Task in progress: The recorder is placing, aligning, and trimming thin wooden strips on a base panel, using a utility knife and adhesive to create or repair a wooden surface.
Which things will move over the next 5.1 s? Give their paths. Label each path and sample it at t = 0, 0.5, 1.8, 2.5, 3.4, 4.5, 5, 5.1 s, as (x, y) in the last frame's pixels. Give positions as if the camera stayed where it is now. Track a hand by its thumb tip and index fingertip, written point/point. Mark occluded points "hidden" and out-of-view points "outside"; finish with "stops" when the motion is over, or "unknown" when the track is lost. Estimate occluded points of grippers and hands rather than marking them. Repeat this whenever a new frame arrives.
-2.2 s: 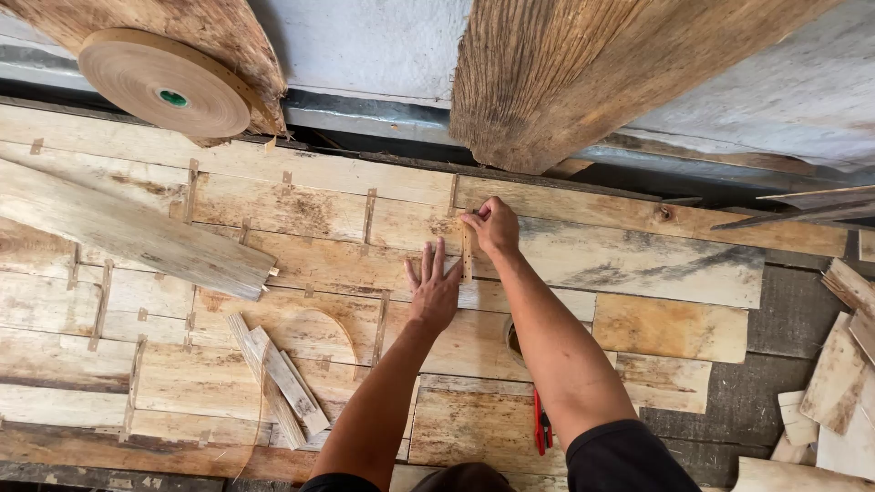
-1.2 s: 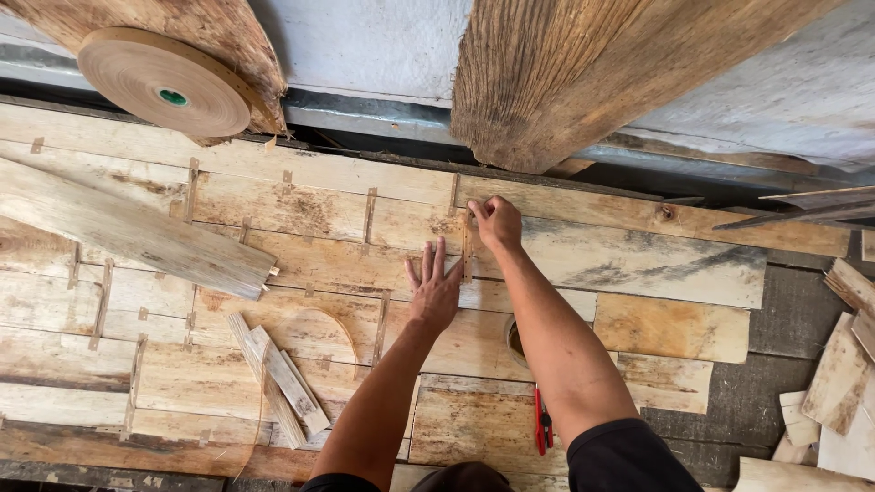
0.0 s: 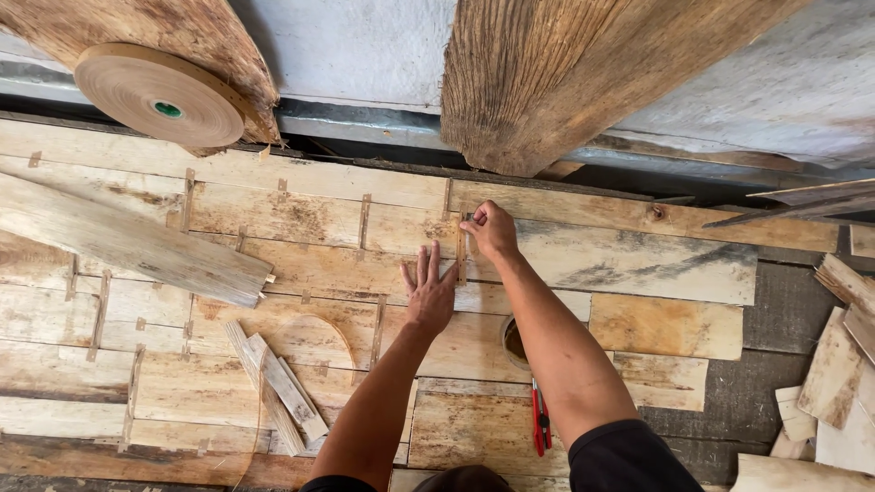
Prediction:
left hand: (446, 286)/(457, 262) (446, 286)/(457, 262) (449, 288)/(456, 272) (462, 312)/(459, 282) (464, 304)/(457, 277) (462, 299)/(458, 280) stops
right hand: (459, 224)/(476, 222) (457, 228)/(477, 225) (456, 243)/(478, 228) (460, 238)/(476, 224) (572, 299)/(589, 292) (574, 303)/(584, 296) (542, 265)/(544, 260) (511, 260)/(512, 253)

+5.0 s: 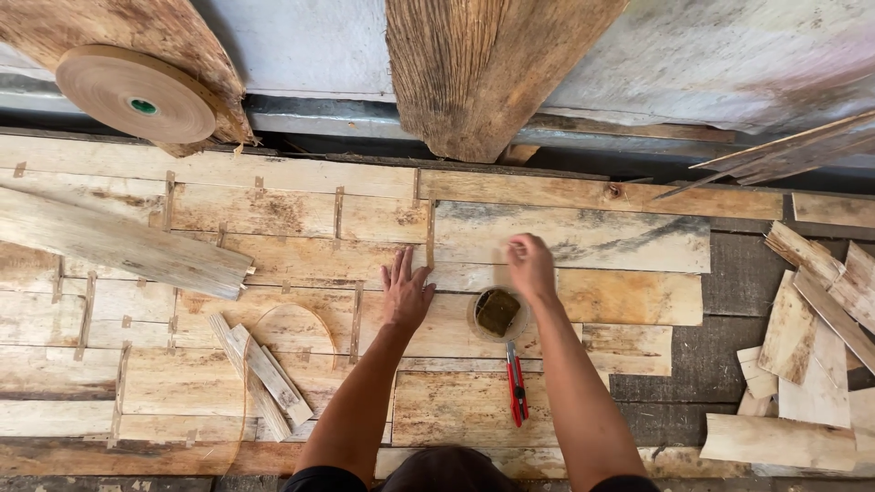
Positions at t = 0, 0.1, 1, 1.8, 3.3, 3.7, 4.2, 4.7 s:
left hand: (433, 286)/(429, 270) (432, 284)/(429, 270) (434, 287)/(429, 271) (436, 289)/(422, 268) (434, 288)/(418, 247) (425, 288)/(419, 263) (424, 307)/(420, 280) (426, 311)/(427, 282)
right hand: (507, 248)/(509, 243) (478, 245)/(479, 238) (426, 236)/(454, 233) (427, 257)/(450, 234) (427, 247)/(450, 241) (428, 270)/(444, 238) (452, 263)/(450, 252) (481, 323)/(495, 311)

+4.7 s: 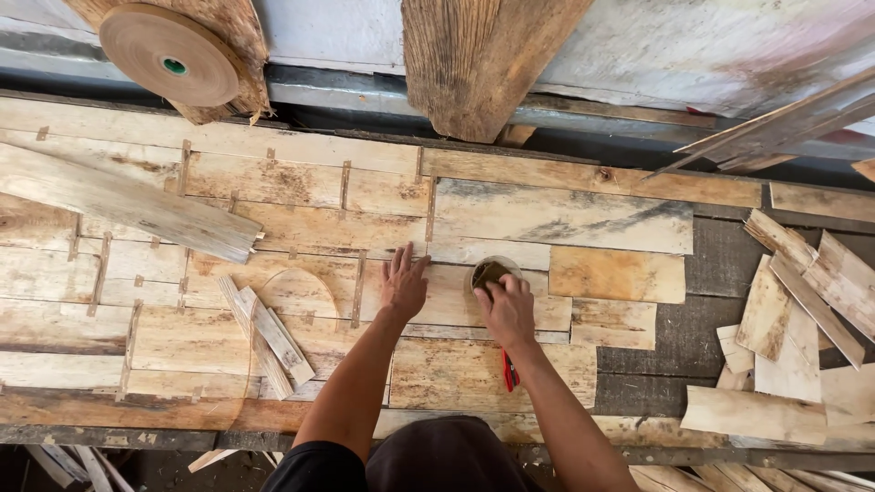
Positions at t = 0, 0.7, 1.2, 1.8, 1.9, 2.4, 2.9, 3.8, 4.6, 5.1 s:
right hand: (477, 291)/(491, 282) (451, 251)/(455, 240) (425, 248)/(425, 221) (425, 245)/(428, 221) (427, 242)/(428, 221) (428, 244)/(429, 222) (432, 239)/(429, 221) (458, 253)/(433, 231) (434, 230)/(444, 222) (428, 236)/(445, 224)

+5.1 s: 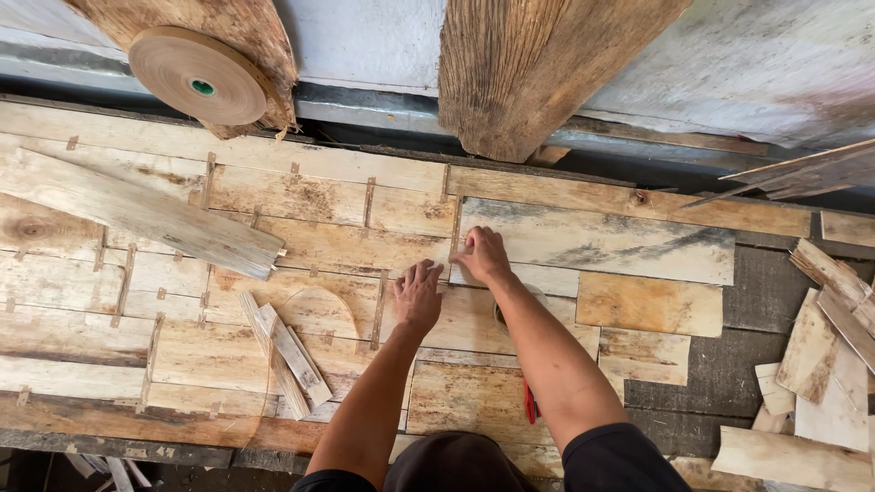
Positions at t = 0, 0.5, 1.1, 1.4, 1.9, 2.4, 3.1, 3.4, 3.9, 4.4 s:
left hand: (441, 296)/(440, 265) (440, 296)/(439, 267) (440, 298)/(441, 281) (438, 306)/(440, 282) (457, 351)/(450, 315) (450, 355)/(447, 322) (447, 363)/(448, 337) (451, 367)/(445, 336) stops
right hand: (450, 256)/(468, 244) (452, 272)/(468, 252) (449, 260)/(468, 248) (473, 276)/(478, 256) (519, 323)/(552, 296) (537, 354)/(557, 330) (536, 356)/(549, 330) (534, 356)/(544, 334) (538, 356)/(544, 338) (537, 357)/(542, 354)

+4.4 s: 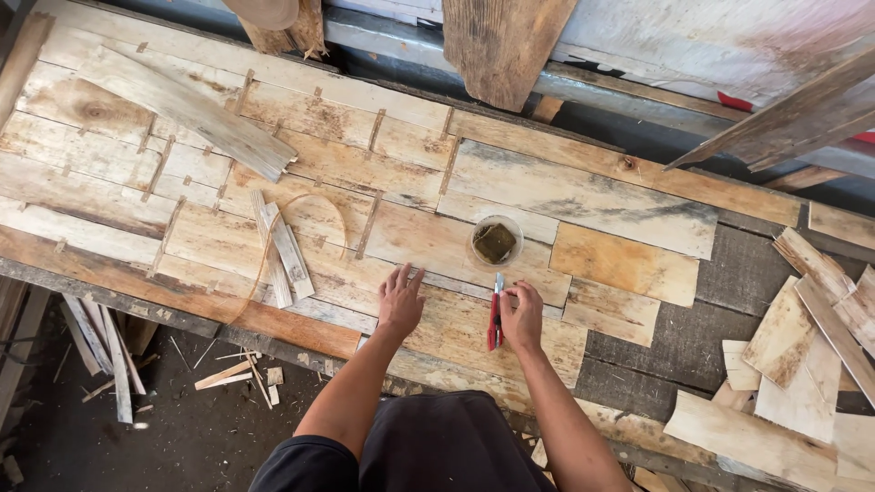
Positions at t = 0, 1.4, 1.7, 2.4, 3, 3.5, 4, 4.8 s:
long brown paper tape strip: (268, 232) (268, 232) (268, 232) (268, 232) (272, 225) (270, 245) (273, 257) (293, 281)
left hand: (423, 299)/(421, 269) (383, 291)/(393, 265) (380, 294)/(392, 266) (377, 277)/(381, 262) (373, 255)/(373, 245) (375, 272)/(386, 256) (368, 274)/(372, 274) (380, 272)/(383, 273)
right hand: (501, 293)/(508, 293) (421, 294)/(426, 267) (413, 296)/(422, 267) (413, 297)/(419, 267) (395, 277)/(407, 266) (385, 270)/(390, 254) (412, 271)/(419, 255) (379, 275)/(382, 251)

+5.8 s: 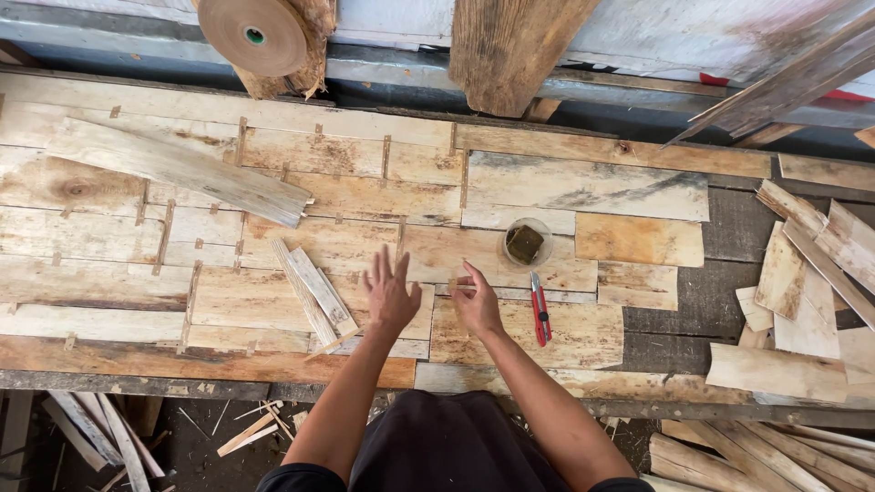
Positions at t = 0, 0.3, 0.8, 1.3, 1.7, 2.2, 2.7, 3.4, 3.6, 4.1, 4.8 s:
short brown paper tape piece: hidden hidden (519, 272) (530, 248) (532, 246) (528, 247) (526, 265) (482, 253) (478, 254) (471, 259) (467, 253)
left hand: (414, 282)/(404, 248) (472, 296)/(467, 289) (501, 289)/(498, 292) (509, 263)/(506, 261) (517, 258)/(504, 251) (518, 259)/(505, 250) (512, 277)/(502, 259) (471, 273)/(469, 274) (467, 274)/(466, 275) (467, 283)/(462, 288) (462, 260)/(454, 232)
right hand: (453, 292)/(465, 262) (479, 278)/(488, 262) (528, 262)/(539, 252) (547, 253)/(552, 246) (535, 239)/(561, 228) (518, 251)/(551, 238) (533, 245)/(552, 244) (496, 238)/(497, 228) (488, 238)/(491, 234) (479, 242)/(482, 241) (474, 246)/(478, 243)

